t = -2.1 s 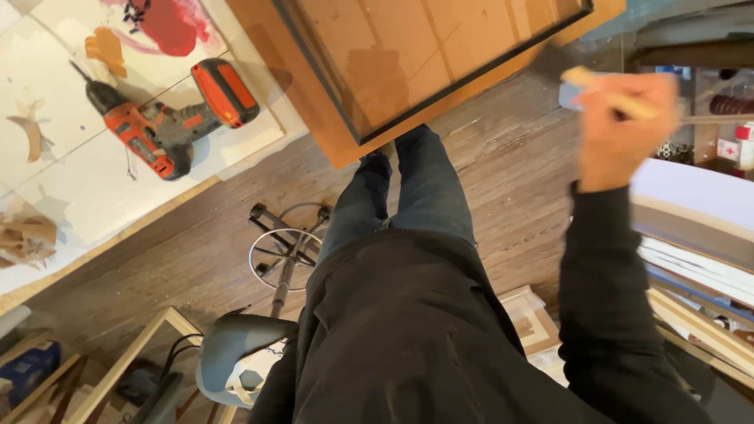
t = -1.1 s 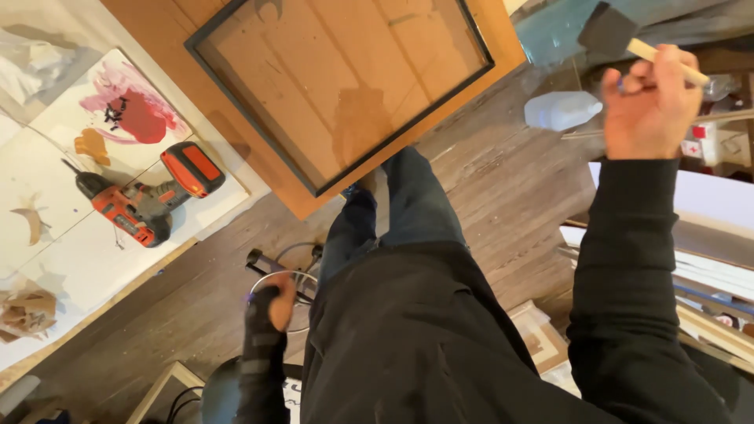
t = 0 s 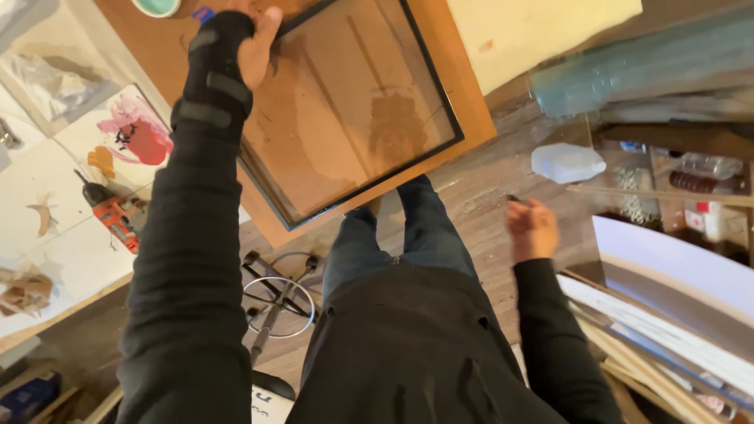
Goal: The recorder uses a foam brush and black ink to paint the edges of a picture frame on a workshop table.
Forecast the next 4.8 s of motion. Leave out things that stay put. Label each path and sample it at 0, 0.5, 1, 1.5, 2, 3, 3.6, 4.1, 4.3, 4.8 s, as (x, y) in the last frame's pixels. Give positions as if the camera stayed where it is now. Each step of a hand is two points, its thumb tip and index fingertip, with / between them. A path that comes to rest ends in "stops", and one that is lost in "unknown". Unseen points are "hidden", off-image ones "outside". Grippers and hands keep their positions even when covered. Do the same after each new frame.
foam brush with wooden handle: (520, 204) (423, 197) (436, 195) (441, 209) (443, 210) (507, 165) (541, 131) (582, 87) (587, 85) (562, 95)
black picture frame with glass: (336, 108) (358, 119) (356, 133) (363, 152) (353, 147) (320, 74) (332, 96) (336, 84) (339, 83) (313, 82)
left hand: (272, 17)/(259, 18) (297, 53)/(290, 40) (336, 305)/(350, 294) (370, 291)/(382, 247) (361, 278)/(362, 219) (318, 196)/(298, 126) (332, 215)/(311, 148) (343, 215)/(311, 152) (345, 214)/(314, 149) (322, 211)/(295, 147)
right hand: (540, 205)/(531, 197) (428, 201)/(419, 185) (438, 202)/(434, 183) (448, 218)/(439, 195) (444, 220)/(433, 193) (516, 171)/(504, 153) (553, 131)/(534, 119) (613, 78)/(582, 72) (620, 74)/(589, 69) (608, 74)/(574, 76)

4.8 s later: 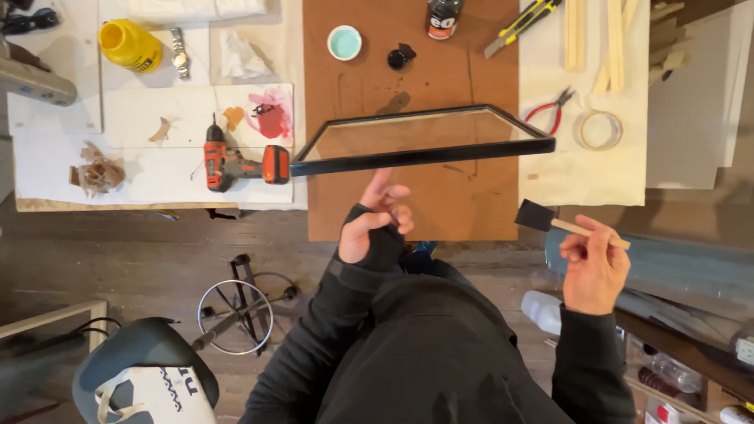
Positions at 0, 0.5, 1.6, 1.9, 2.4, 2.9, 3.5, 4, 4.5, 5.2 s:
foam brush with wooden handle: (570, 227) (706, 151) (446, 56) (451, 48) (469, 43) (450, 56) (476, 44) (674, 69) (661, 176) (658, 207)
black picture frame with glass: (416, 135) (401, 143) (443, 172) (443, 173) (442, 174) (441, 173) (442, 169) (441, 137) (445, 142) (442, 154)
left hand: (379, 217)/(385, 167) (367, 228)/(381, 178) (464, 258)/(420, 219) (464, 258)/(420, 219) (461, 259)/(419, 219) (461, 261)/(418, 220) (467, 256)/(418, 215) (472, 217)/(411, 167) (469, 216)/(417, 164) (465, 238)/(415, 189)
right hand: (605, 227)/(582, 219) outside/(741, 167) (454, 53)/(454, 47) (462, 45)/(462, 41) (493, 43)/(489, 39) (468, 57)/(458, 56) (494, 48)/(488, 43) (696, 78)/(697, 71) (676, 185)/(685, 176) (661, 234)/(683, 222)

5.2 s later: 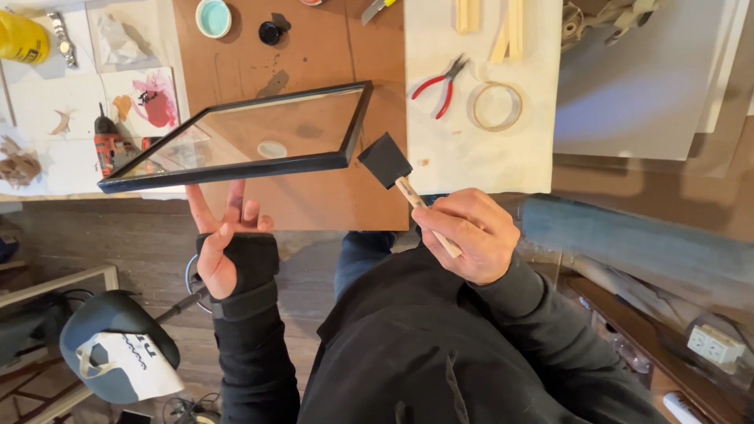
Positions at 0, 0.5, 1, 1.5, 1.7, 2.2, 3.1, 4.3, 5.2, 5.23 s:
foam brush with wooden handle: (410, 193) (402, 193) (407, 190) (402, 191) (486, 145) (562, 134) (500, 177) (432, 264) (365, 277) (365, 280)
black picture frame with glass: (253, 134) (225, 143) (214, 148) (219, 147) (216, 146) (235, 138) (279, 178) (250, 207) (242, 212) (242, 212)
left hand: (224, 230)/(185, 178) (226, 231)/(187, 178) (226, 235)/(187, 181) (223, 234)/(186, 180) (221, 231)/(181, 177) (214, 217)/(173, 166) (296, 267)/(280, 238) (295, 267)/(284, 233) (328, 291)/(332, 276) (328, 290)/(333, 275)
right hand: (427, 222)/(421, 211) (417, 216)/(409, 208) (419, 214)/(416, 205) (423, 210)/(418, 203) (506, 173)/(496, 171) (584, 151)/(590, 137) (520, 190)/(521, 180) (443, 273)/(448, 264) (371, 290)/(365, 285) (370, 292)/(364, 287)

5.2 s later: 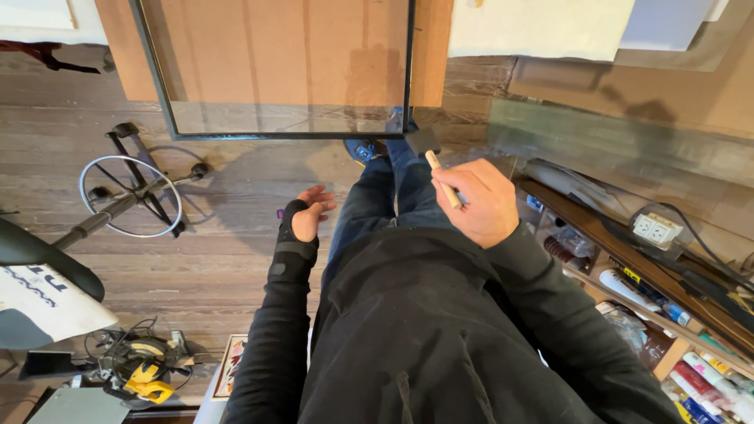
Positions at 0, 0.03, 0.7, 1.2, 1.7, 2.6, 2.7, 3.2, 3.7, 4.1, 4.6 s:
foam brush with wooden handle: (435, 165) (434, 169) (432, 170) (432, 171) (430, 182) (426, 179) (427, 179) (427, 177) (424, 176) (454, 172) (448, 171)
right hand: (437, 183)/(440, 173) (436, 185)/(439, 175) (432, 187)/(434, 180) (433, 187)/(434, 180) (432, 202)/(430, 194) (426, 197)/(424, 190) (427, 197)/(426, 191) (426, 195)/(424, 188) (424, 195)/(422, 189) (452, 194)/(452, 186) (450, 183)/(454, 174)

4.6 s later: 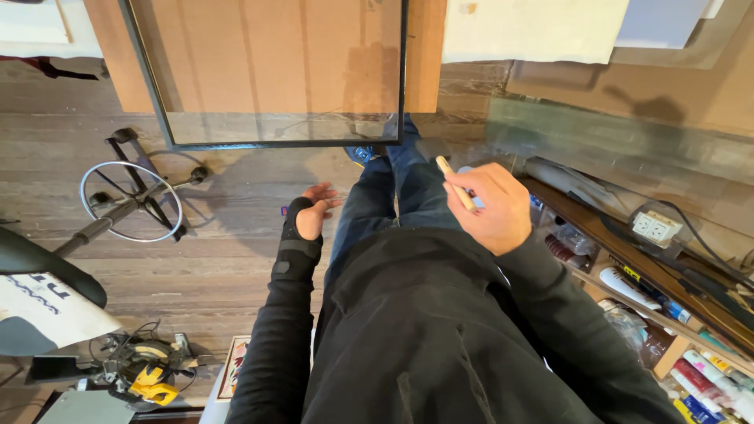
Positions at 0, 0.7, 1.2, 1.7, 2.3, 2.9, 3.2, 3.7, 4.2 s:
foam brush with wooden handle: (448, 172) (430, 164) (434, 194) (441, 166) (427, 202) (475, 197) (519, 173) (599, 87) (620, 12)
black picture frame with glass: (272, 51) (272, 51) (272, 51) (272, 51) (272, 51) (289, 35) (306, 38) outside outside
left hand: (323, 202)/(328, 184) (325, 202)/(328, 185) (338, 190)/(343, 166) (344, 189)/(352, 166) (342, 193)/(348, 172) (356, 165)/(359, 127) (354, 174)/(357, 133) (347, 80)/(367, 42) outside
right hand: (450, 184)/(454, 174) (430, 180)/(430, 173) (436, 211)/(434, 204) (445, 178)/(448, 165) (429, 220)/(427, 212) (475, 213)/(480, 204) (518, 186)/(526, 174) (635, 90)/(629, 81) (666, 5)/(657, 1)

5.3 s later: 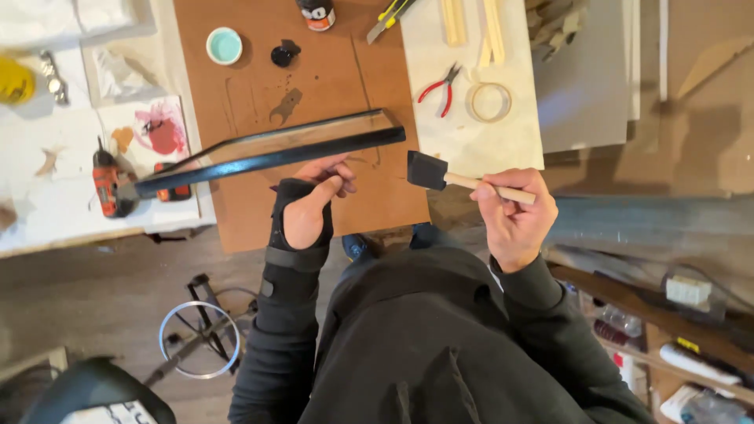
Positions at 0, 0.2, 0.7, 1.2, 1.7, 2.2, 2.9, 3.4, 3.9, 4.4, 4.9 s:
foam brush with wooden handle: (470, 183) (441, 186) (459, 180) (437, 185) (451, 175) (503, 168) (480, 164) (494, 176) (547, 175) (555, 157) (546, 162)
black picture frame with glass: (277, 150) (268, 150) (263, 151) (261, 148) (261, 151) (270, 145) (340, 141) (339, 142) (340, 141) (342, 152) (341, 171)
left hand: (332, 181)/(345, 161) (327, 186)/(341, 160) (324, 190)/(338, 163) (323, 196)/(339, 169) (324, 199)/(339, 172) (328, 197)/(343, 169) (340, 202)/(356, 176) (341, 207)/(354, 178) (349, 212)/(361, 184) (351, 222)/(361, 197) (375, 262)/(383, 245)
right hand: (486, 187)/(494, 182) (458, 189)/(467, 184) (479, 181)/(489, 177) (457, 181)/(468, 184) (461, 173)/(472, 176) (520, 164)/(530, 168) (489, 169)/(494, 164) (500, 187)/(510, 180) (566, 181)/(578, 177) (576, 160)/(581, 157) (566, 162)/(569, 159)

